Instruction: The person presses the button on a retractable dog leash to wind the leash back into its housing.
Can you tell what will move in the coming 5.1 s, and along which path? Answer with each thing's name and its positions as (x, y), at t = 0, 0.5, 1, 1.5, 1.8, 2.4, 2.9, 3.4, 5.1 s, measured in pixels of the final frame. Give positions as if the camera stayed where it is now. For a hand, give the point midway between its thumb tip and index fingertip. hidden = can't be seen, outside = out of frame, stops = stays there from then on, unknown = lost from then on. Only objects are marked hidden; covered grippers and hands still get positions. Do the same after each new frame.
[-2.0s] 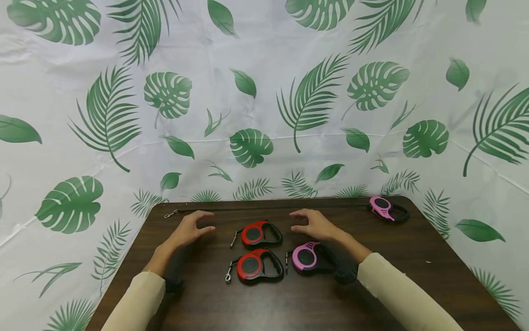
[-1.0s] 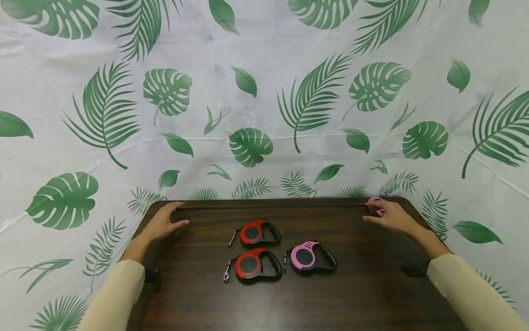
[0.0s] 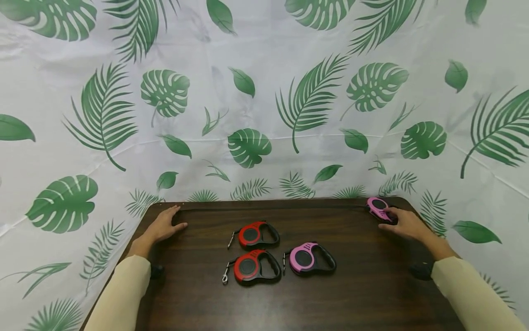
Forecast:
pink retractable dog leash: (384, 211) (384, 211) (387, 216) (388, 216) (386, 213) (387, 208) (392, 209) (398, 213) (407, 221)
left hand: (185, 215) (182, 219) (179, 224) (179, 225) (179, 223) (177, 215) (176, 215) (173, 215) (160, 223)
right hand: (383, 218) (384, 218) (389, 220) (390, 219) (389, 216) (390, 208) (396, 204) (404, 203) (411, 208)

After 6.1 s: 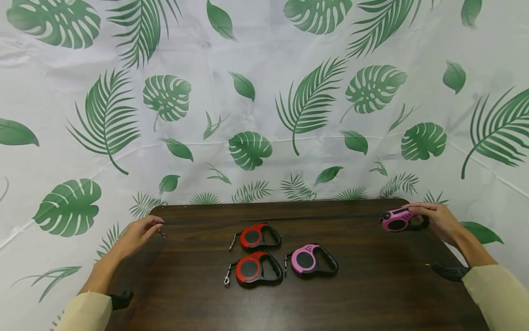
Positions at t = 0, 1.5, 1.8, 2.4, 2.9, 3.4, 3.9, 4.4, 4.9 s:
pink retractable dog leash: hidden (382, 218) (375, 218) (364, 217) (355, 217) (347, 218) (340, 219) (330, 219) (322, 219)
left hand: (164, 225) (184, 221) (189, 221) (200, 221) (208, 220) (217, 219) (224, 219) (236, 218) (245, 219)

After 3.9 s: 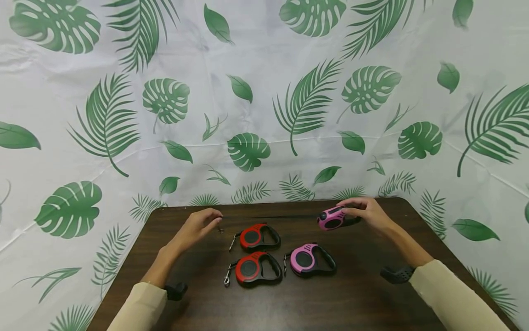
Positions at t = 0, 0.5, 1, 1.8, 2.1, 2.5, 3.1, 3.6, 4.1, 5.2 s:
pink retractable dog leash: (338, 218) (328, 219) (320, 218) (307, 219) (301, 220) (300, 222) (299, 222) (300, 222) (305, 220) (307, 224)
left hand: (223, 219) (235, 219) (244, 220) (261, 222) (268, 223) (276, 225) (281, 224) (286, 221) (295, 216) (299, 222)
right hand: (343, 207) (334, 208) (326, 208) (311, 209) (307, 210) (304, 211) (304, 212) (305, 209) (310, 207) (311, 216)

